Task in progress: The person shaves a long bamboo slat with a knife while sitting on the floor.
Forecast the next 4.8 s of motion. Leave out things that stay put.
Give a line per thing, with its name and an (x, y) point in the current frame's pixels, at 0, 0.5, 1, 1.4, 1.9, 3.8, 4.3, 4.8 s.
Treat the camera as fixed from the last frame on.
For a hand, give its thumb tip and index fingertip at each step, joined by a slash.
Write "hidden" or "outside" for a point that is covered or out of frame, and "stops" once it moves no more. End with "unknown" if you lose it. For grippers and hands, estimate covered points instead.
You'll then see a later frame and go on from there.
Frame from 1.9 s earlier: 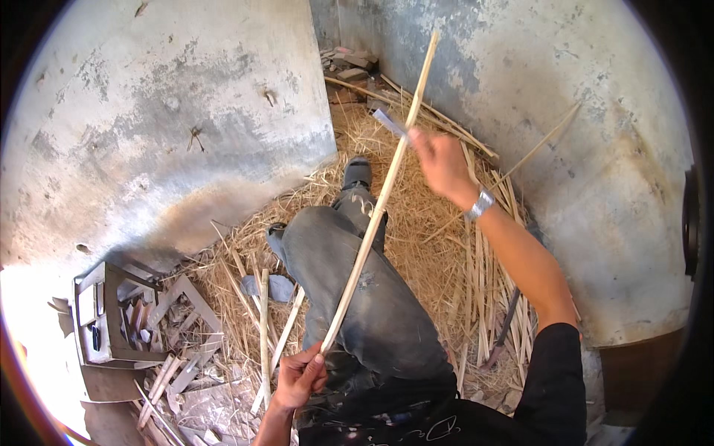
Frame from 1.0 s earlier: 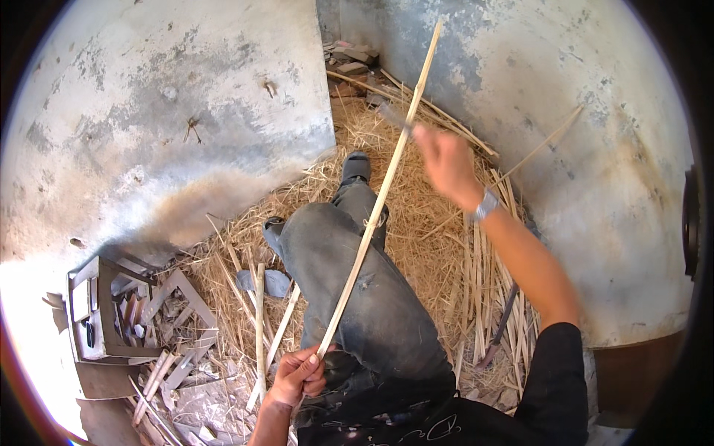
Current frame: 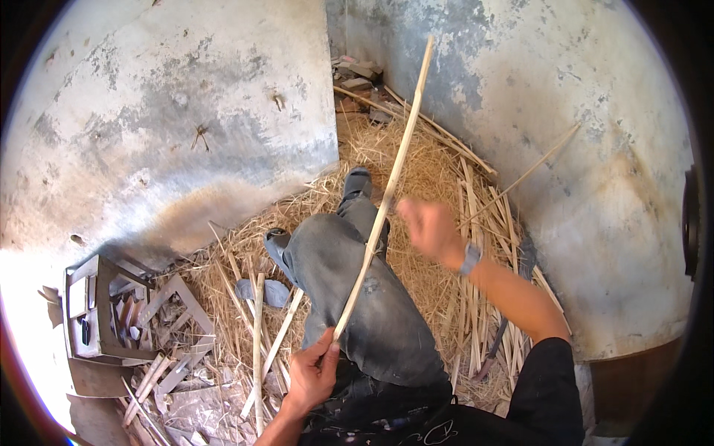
long thin bamboo slat: (386, 204) (399, 204) (397, 199) (399, 200) (392, 202) (390, 189) (436, 204) (448, 215)
knife with pink handle: (395, 209) (413, 164) (418, 170) (432, 139) (404, 192) (399, 228) (414, 255) (475, 200)
left hand: (335, 346)/(331, 333) (334, 351)/(331, 329) (336, 347)/(330, 334) (332, 347)/(327, 334) (332, 347)/(328, 335) (333, 344)/(334, 333) (348, 344)/(345, 335) (350, 348)/(344, 335)
right hand: (399, 209)/(411, 228) (425, 167)/(436, 192) (428, 172)/(432, 197) (439, 150)/(443, 179) (415, 191)/(427, 216) (393, 252)/(402, 251) (406, 278)/(420, 277) (461, 208)/(470, 222)

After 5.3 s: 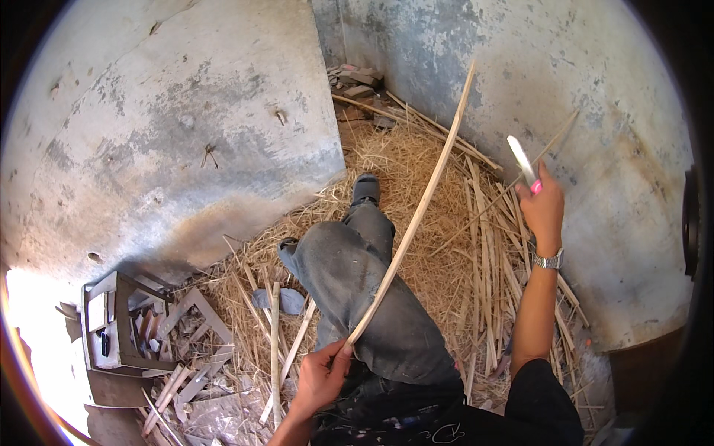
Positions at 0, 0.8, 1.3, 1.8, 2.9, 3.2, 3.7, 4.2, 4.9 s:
long thin bamboo slat: (419, 212) (408, 214) (400, 186) (422, 266) (359, 289) (355, 289) (349, 284) stops
knife with pink handle: (528, 171) (386, 288) (424, 248) (438, 256) (368, 298) (368, 273) (375, 245) (370, 241) (382, 201)
left hand: (349, 348)/(351, 346) (345, 345)/(348, 362) (392, 318)/(388, 295) (315, 333)/(291, 298) (343, 340)/(338, 324) (340, 344)/(334, 331) (336, 343)/(345, 339) (335, 345)/(343, 341) (326, 360)/(345, 361)
right hand: (518, 176)/(526, 168) (397, 287)/(406, 288) (405, 271)/(403, 247) (453, 249)/(441, 245) (375, 295)/(402, 296) (379, 269)/(404, 266) (374, 260)/(401, 255) (372, 257)/(399, 250) (376, 227)/(402, 225)

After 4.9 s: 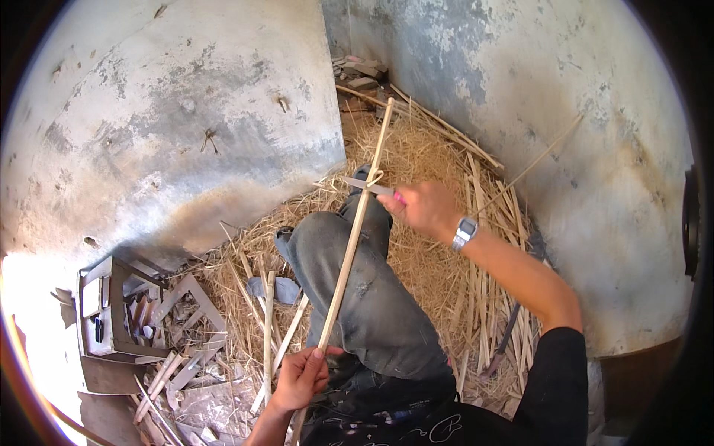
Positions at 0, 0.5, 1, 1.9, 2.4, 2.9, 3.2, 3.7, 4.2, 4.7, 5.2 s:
long thin bamboo slat: (344, 277) (347, 280) (348, 288) (345, 290) (349, 285) (346, 286) (343, 289) stops
knife with pink handle: (383, 191) (415, 126) (436, 120) (415, 152) (401, 146) (368, 231) (364, 241) (368, 231) (383, 172) (360, 213) (355, 224)
left hand: (321, 350)/(340, 352) (318, 361)/(339, 367) (304, 384)/(320, 385) (305, 382)/(316, 382) (306, 372)/(319, 375) (338, 333)/(329, 312) (337, 337)/(326, 316) (337, 337)/(330, 317) (326, 335)/(339, 322) (331, 330)/(336, 315) (334, 329)/(333, 313)
right hand: (376, 216)/(402, 216) (401, 151)/(424, 166) (437, 129)/(455, 152) (418, 161)/(439, 178) (390, 167)/(392, 169) (372, 236)/(398, 235) (377, 219)/(403, 221) (378, 218)/(400, 223) (391, 169)/(398, 186) (370, 204)/(379, 217) (365, 218)/(375, 228)

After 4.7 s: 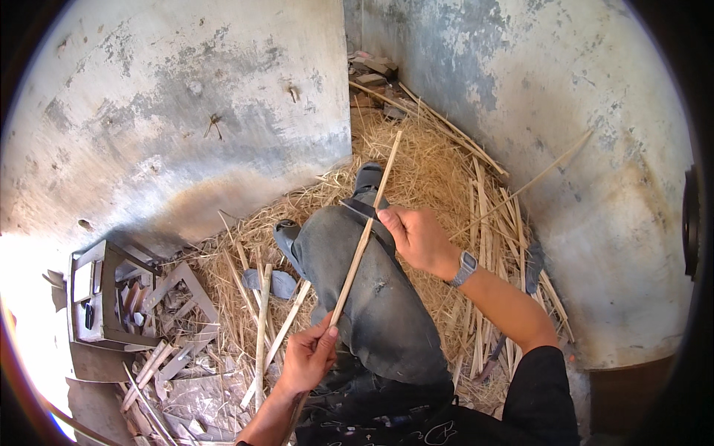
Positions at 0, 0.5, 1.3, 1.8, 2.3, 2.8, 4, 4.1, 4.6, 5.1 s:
knife with pink handle: (373, 214) (368, 225) (369, 230) (396, 215) (411, 196) (389, 158) (394, 157) (388, 162) (359, 240) (374, 193)
left hand: (334, 332)/(340, 316) (337, 332)/(336, 314) (335, 329)/(346, 314) (333, 332)/(345, 322) (325, 328)/(346, 329) (327, 334)/(343, 351) (319, 344)/(332, 355) (314, 351)/(327, 362) (322, 341)/(336, 354) (316, 344)/(333, 361)
right hand: (385, 205)/(391, 219) (379, 220)/(387, 230) (377, 225)/(382, 243) (388, 222)/(397, 245) (394, 222)/(402, 227) (397, 162)/(406, 183) (403, 158)/(417, 183) (397, 160)/(412, 184) (370, 235)/(380, 250) (381, 191)/(388, 210)

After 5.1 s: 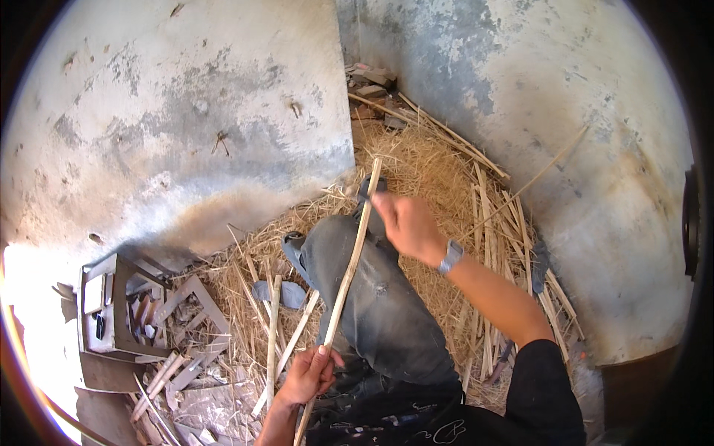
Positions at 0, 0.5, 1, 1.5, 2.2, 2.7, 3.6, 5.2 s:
long thin bamboo slat: (340, 301) (338, 304) (344, 305) (346, 304) (359, 306) (366, 306) (367, 304) (365, 298)
knife with pink handle: (373, 200) (364, 222) (368, 246) (371, 234) (489, 168) (439, 225) (387, 216) (383, 216)
left hand: (322, 346)/(340, 363) (320, 347)/(340, 365) (330, 350)/(328, 337) (332, 350)/(327, 334) (348, 357)/(336, 338) (357, 356)/(349, 336) (366, 348)/(355, 332) (355, 347)/(362, 333)
right hand: (379, 197)/(387, 215) (370, 214)/(381, 229) (377, 225)/(395, 242) (381, 228)/(399, 241) (467, 189)/(461, 203) (427, 228)/(438, 238) (384, 243)/(408, 242) (383, 229)/(406, 228)

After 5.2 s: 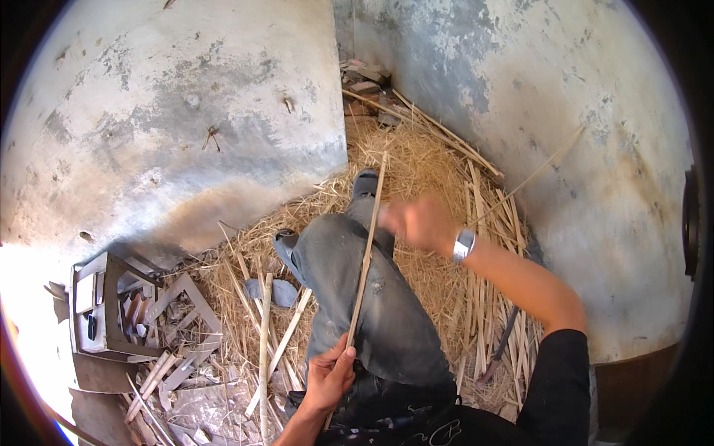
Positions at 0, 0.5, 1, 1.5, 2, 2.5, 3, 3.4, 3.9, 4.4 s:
knife with pink handle: (379, 215) (375, 224) (416, 151) (401, 197) (392, 196) (396, 194) (426, 165) (416, 195) (400, 164) (383, 219)
right hand: (379, 228)/(402, 227) (383, 212)/(398, 213) (414, 158)/(432, 179) (394, 225)/(418, 230) (391, 225)/(414, 231) (398, 201)/(425, 214) (404, 161)/(436, 184) (393, 200)/(419, 213) (412, 172)/(396, 151) (398, 219)/(373, 210)

